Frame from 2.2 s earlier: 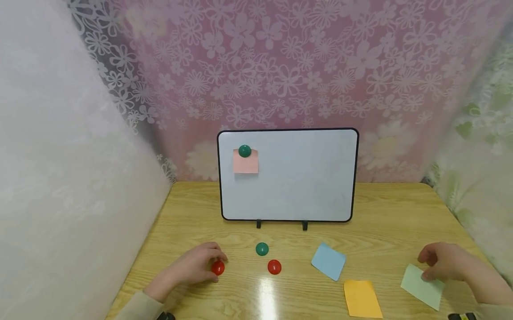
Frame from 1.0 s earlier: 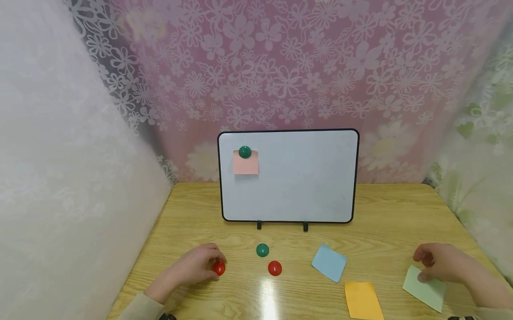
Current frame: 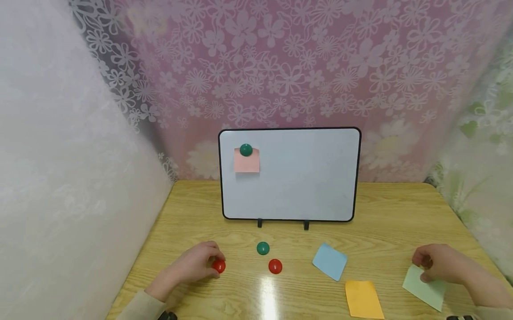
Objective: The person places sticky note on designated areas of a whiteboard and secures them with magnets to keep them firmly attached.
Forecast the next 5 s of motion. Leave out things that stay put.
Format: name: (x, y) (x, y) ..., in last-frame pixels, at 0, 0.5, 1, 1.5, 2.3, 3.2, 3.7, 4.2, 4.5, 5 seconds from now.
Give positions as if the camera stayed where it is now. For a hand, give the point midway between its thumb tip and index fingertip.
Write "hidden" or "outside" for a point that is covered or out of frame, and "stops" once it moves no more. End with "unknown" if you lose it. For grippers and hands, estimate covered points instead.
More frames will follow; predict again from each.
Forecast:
red round magnet: (220, 266) (218, 266) (219, 265) (218, 265) (222, 260) (227, 255) (228, 251) (231, 246) (232, 243) (235, 236)
light green sticky note: (425, 287) (424, 287) (415, 276) (403, 268) (389, 259) (374, 250) (368, 245) (363, 242) (361, 240) (352, 234)
left hand: (229, 268) (228, 268) (228, 267) (228, 266) (231, 261) (235, 256) (237, 254) (239, 248) (241, 244) (245, 238)
right hand: (420, 270) (419, 268) (417, 258) (408, 250) (399, 245) (387, 239) (382, 235) (378, 232) (376, 231) (368, 225)

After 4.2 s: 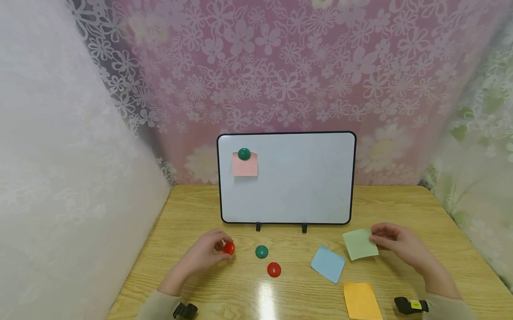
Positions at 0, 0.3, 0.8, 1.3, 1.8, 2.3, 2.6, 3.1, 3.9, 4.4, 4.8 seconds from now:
red round magnet: (229, 249) (230, 246) (234, 239) (235, 238) (238, 235) (241, 232) (243, 232) (245, 232) (254, 228) (257, 225) (261, 223)
light green sticky note: (360, 244) (358, 241) (349, 236) (346, 235) (341, 232) (331, 227) (327, 225) (323, 223) (317, 217) (314, 214) (312, 212)
left hand: (238, 251) (239, 247) (244, 241) (244, 239) (247, 237) (251, 234) (251, 234) (254, 233) (263, 229) (267, 226) (270, 224)
right hand: (374, 234) (372, 232) (365, 227) (362, 226) (356, 225) (347, 221) (344, 218) (340, 217) (334, 211) (331, 209) (328, 206)

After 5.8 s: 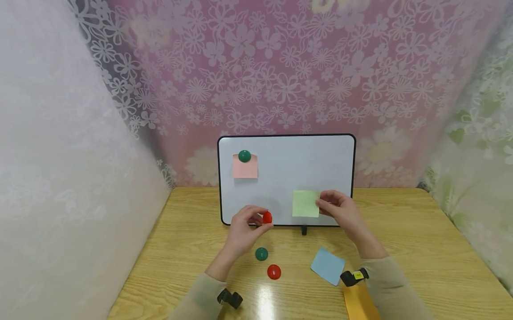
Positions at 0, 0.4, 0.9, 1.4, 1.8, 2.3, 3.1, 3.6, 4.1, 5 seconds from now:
red round magnet: (267, 218) (269, 215) (271, 214) (271, 209) (271, 207) (275, 200) (283, 186) (285, 181) (285, 177) (289, 164)
light green sticky note: (305, 204) (303, 201) (303, 197) (301, 196) (300, 195) (299, 192) (296, 185) (295, 181) (294, 177) (294, 172)
left hand: (277, 219) (279, 216) (280, 215) (281, 210) (281, 207) (284, 201) (292, 186) (294, 182) (295, 177) (295, 165)
right hand: (322, 200) (320, 198) (321, 194) (318, 191) (317, 191) (315, 188) (312, 181) (311, 177) (309, 173) (308, 168)

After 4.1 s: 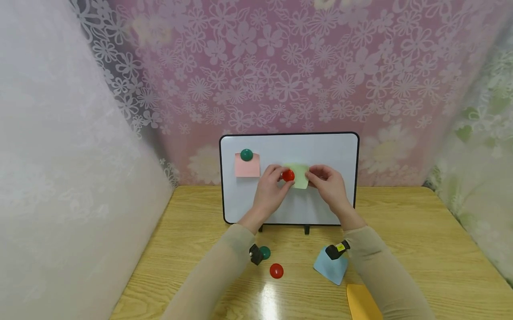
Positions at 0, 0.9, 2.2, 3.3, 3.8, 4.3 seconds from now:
red round magnet: (288, 176) (291, 164) (293, 160) stops
left hand: (297, 176) (298, 164) (299, 160) (300, 157) (303, 162) (310, 201)
right hand: (312, 172) (311, 167) (310, 162) (310, 162) (313, 165) (315, 186)

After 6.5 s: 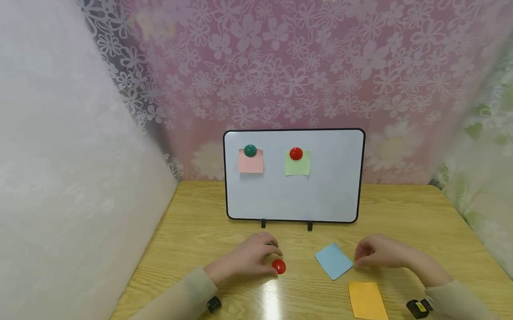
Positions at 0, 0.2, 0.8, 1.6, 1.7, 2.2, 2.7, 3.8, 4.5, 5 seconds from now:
orange sticky note: (367, 300) (367, 300) (367, 300) (367, 301) (367, 300) (370, 302) (372, 301) (365, 279) (354, 260) (348, 250)
right hand: (362, 262) (370, 266) (380, 278) (382, 285) (382, 285) (382, 285) (383, 283) (378, 263) (369, 249) (359, 238)

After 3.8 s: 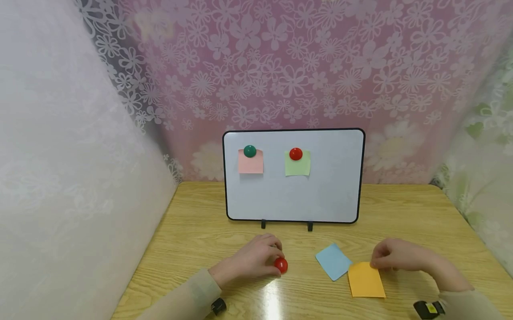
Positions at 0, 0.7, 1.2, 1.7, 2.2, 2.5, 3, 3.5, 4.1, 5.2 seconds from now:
red round magnet: (281, 265) (281, 262) (280, 261) (282, 256) (285, 251) (285, 249) (284, 245) (284, 240) (284, 230) (294, 219)
orange sticky note: (366, 280) (355, 261) (348, 251) (335, 239) (326, 237) (323, 236) (319, 231) (312, 226) (307, 221) (304, 209)
left hand: (288, 266) (288, 264) (288, 262) (290, 256) (292, 252) (292, 250) (291, 247) (291, 241) (292, 231) (302, 222)
right hand: (379, 264) (370, 250) (359, 238) (350, 229) (342, 227) (339, 226) (334, 223) (329, 218) (321, 213) (320, 204)

